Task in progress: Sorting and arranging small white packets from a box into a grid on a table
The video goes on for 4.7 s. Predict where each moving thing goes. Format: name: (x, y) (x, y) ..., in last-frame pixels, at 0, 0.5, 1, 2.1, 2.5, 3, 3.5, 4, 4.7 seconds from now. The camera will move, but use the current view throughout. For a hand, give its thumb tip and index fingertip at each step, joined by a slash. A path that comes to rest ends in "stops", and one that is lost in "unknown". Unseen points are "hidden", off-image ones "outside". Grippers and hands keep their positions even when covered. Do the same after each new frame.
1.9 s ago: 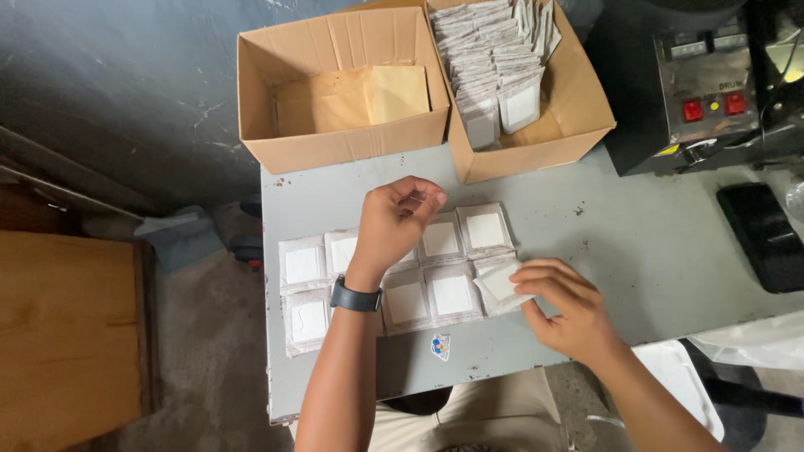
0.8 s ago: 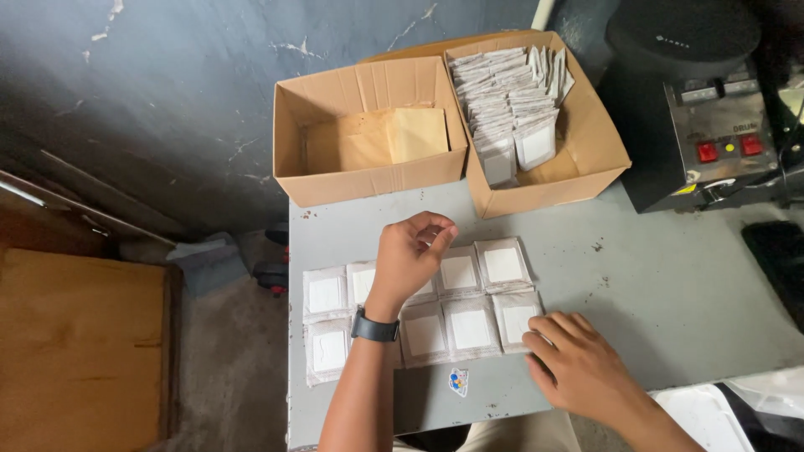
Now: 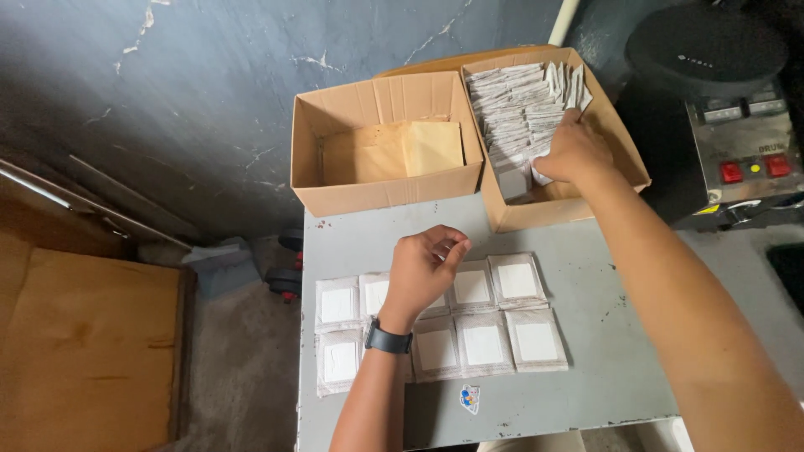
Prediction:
small white square packet: (543, 168) (549, 164) (554, 166) (556, 186) (555, 187) (487, 215) (476, 215) (486, 221) (492, 227)
left hand: (467, 245)/(464, 244) (464, 246)/(465, 244) (466, 248)/(467, 245) (466, 252)/(467, 248) (465, 253)/(465, 248) (475, 242)/(457, 211) (464, 235)/(461, 226) (467, 228)/(457, 214) (469, 226)/(470, 217)
right hand: (528, 162)/(571, 122) (575, 144)/(567, 140) (564, 154)/(559, 141) (561, 189)/(567, 175) (560, 182)/(562, 171) (508, 203)/(512, 188) (483, 206)/(481, 196) (486, 223)/(483, 223) (488, 231)/(484, 228)

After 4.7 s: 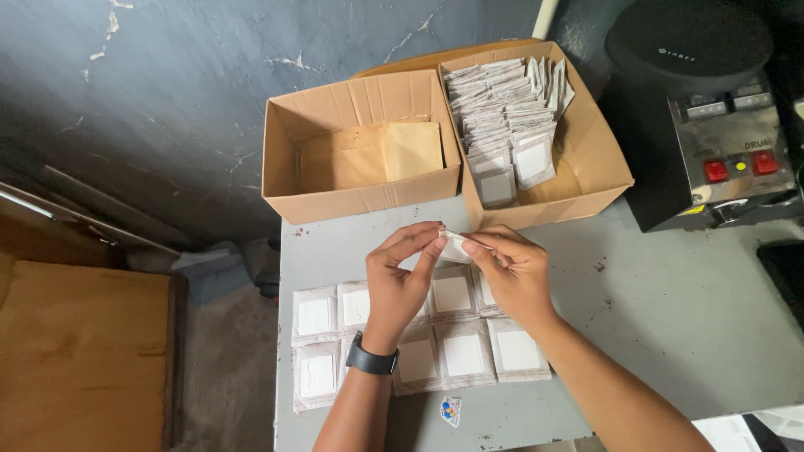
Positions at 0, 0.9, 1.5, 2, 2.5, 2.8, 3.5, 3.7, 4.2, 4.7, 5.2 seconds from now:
small white square packet: (456, 246) (457, 226) (471, 217) (478, 228) (471, 235) (464, 240) (464, 241) (463, 242) (463, 238) (459, 239) (446, 254)
left hand: (444, 238)/(445, 228) (445, 246)/(440, 228) (446, 240)/(444, 238) (452, 247)/(449, 248) (457, 258)/(454, 252) (455, 257)/(456, 252) (474, 269)/(467, 269) (469, 268)/(464, 270) (475, 267)/(465, 258) (453, 247)/(445, 250) (435, 235)/(437, 237)
right hand: (465, 241)/(461, 238) (453, 251)/(453, 256) (463, 244)/(462, 260) (475, 236)/(471, 237) (467, 237)/(462, 233) (464, 245)/(460, 245) (465, 244)/(460, 260) (466, 246)/(462, 265) (463, 237)/(456, 251) (460, 246)/(453, 251) (444, 262)/(451, 280)

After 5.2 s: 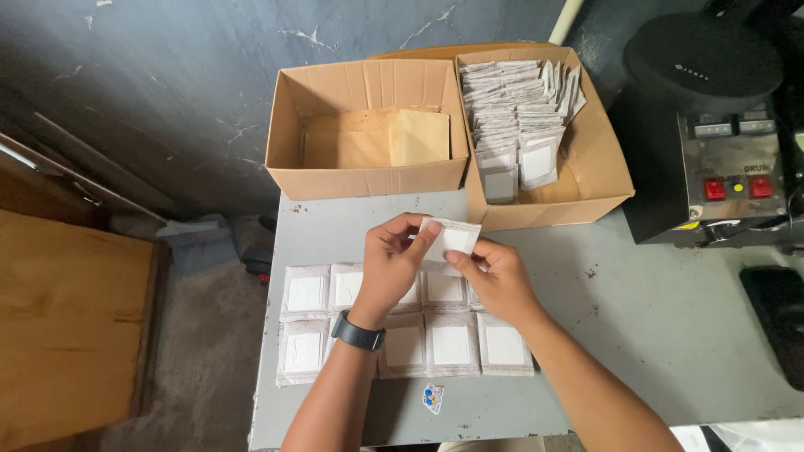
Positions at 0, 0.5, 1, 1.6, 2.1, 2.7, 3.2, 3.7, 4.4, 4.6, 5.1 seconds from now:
small white square packet: (448, 244) (439, 251) (437, 252) (434, 256) (432, 262) (433, 258) (434, 252) (435, 253) (445, 247) (463, 229) (332, 221)
left hand: (440, 224)/(442, 226) (455, 240)/(451, 235) (443, 233)/(448, 233) (447, 236)/(447, 238) (419, 212)/(429, 220) (440, 227)/(441, 235) (449, 238)/(442, 237) (448, 233)/(435, 231) (419, 209)/(415, 249) (464, 260)/(450, 236) (332, 245)/(317, 229)
right hand: (447, 252)/(450, 270) (437, 257)/(447, 274) (439, 259)/(454, 277) (432, 265)/(456, 286) (436, 266)/(461, 287) (438, 264)/(460, 286) (446, 259)/(465, 281) (447, 258)/(465, 283) (455, 254)/(459, 273) (472, 235)/(465, 259) (461, 245)/(462, 238)

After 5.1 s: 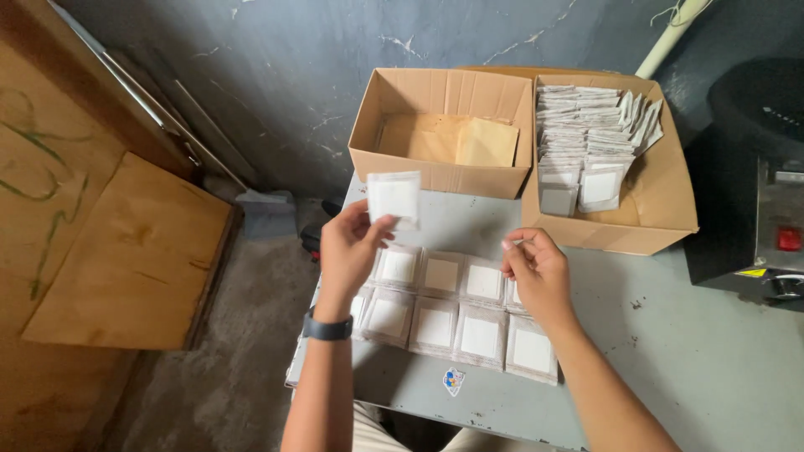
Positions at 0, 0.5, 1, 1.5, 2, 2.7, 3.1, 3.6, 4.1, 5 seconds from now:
small white square packet: (394, 200) (357, 256) stops
small white square packet: (557, 200) (557, 200) (557, 200) (557, 200) (567, 185) (585, 160) (494, 232) (490, 246) (489, 244) (515, 236)
left hand: (392, 217)/(381, 202) (347, 264)/(334, 253) (347, 265)/(333, 252) (533, 190)/(526, 188) (559, 182)/(561, 187) (571, 166)/(573, 144) (491, 230)/(495, 211) (481, 241)/(477, 235) (470, 230)/(469, 229) (486, 244)/(484, 236)
right hand: (507, 244)/(508, 239) (499, 250)/(500, 244) (497, 253)/(493, 250) (505, 261)/(493, 232) (502, 271)/(491, 262) (506, 243)/(506, 226) (502, 247)/(499, 250) (483, 256)/(488, 261) (481, 255)/(480, 263) (516, 235)/(502, 243)

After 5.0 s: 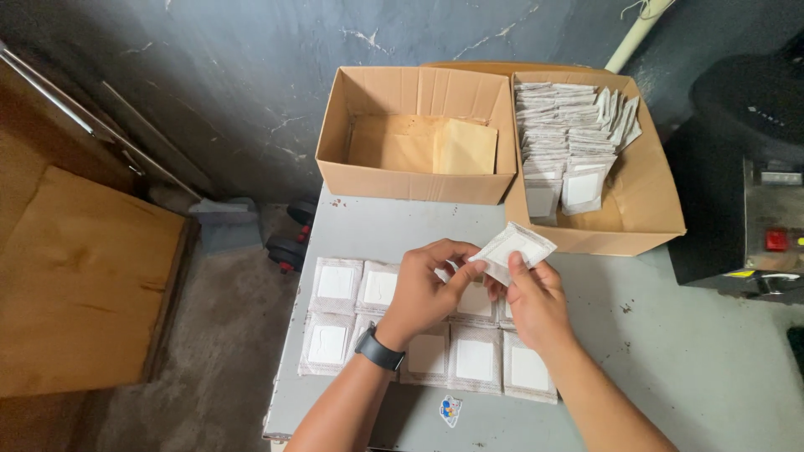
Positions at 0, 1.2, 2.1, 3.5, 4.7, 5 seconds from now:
small white square packet: (513, 254) (495, 248) (493, 257) (488, 273) (506, 256) (493, 259)
left hand: (484, 265)/(481, 257) (472, 253)/(464, 248) (485, 276)/(480, 260) (484, 271)/(480, 266) (496, 274)/(487, 284) (477, 266)/(469, 264)
right hand: (511, 250)/(497, 259) (506, 254)/(500, 267) (493, 267)/(496, 272) (499, 264)/(502, 283) (501, 261)/(492, 280) (490, 270)/(484, 297)

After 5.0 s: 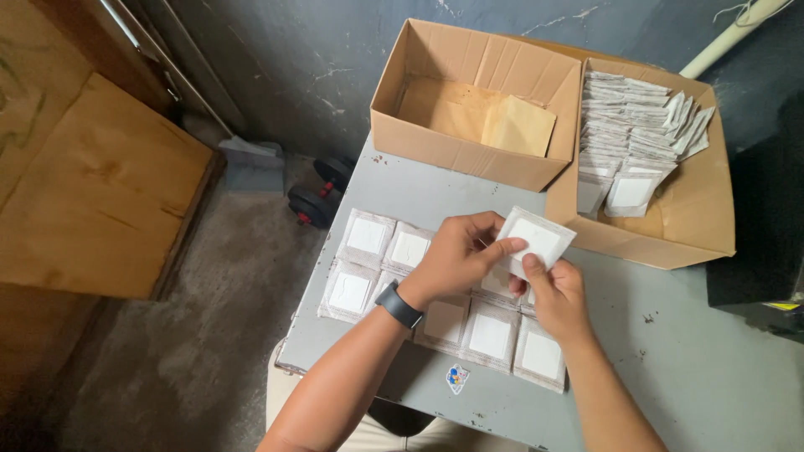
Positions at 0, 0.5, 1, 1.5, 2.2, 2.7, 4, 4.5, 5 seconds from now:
small white square packet: (534, 244) (409, 239) (412, 248) (396, 242) stops
small white square packet: (589, 196) (589, 196) (589, 196) (589, 196) (597, 205) (633, 182) (496, 249) (502, 237) (526, 241)
left hand: (522, 246)/(513, 243) (408, 241)/(392, 227) (408, 242)/(388, 226) (595, 183)/(606, 180) (591, 173)/(590, 184) (608, 180)/(610, 166) (486, 239)/(480, 237) (494, 244)/(484, 229) (504, 247)/(499, 246)
right hand: (529, 254)/(516, 280) (528, 248)/(519, 268) (527, 248)/(514, 257) (534, 259)/(529, 226) (529, 263)/(524, 243) (533, 253)/(533, 246) (507, 258)/(511, 252) (522, 251)/(522, 245) (507, 254)/(508, 261)

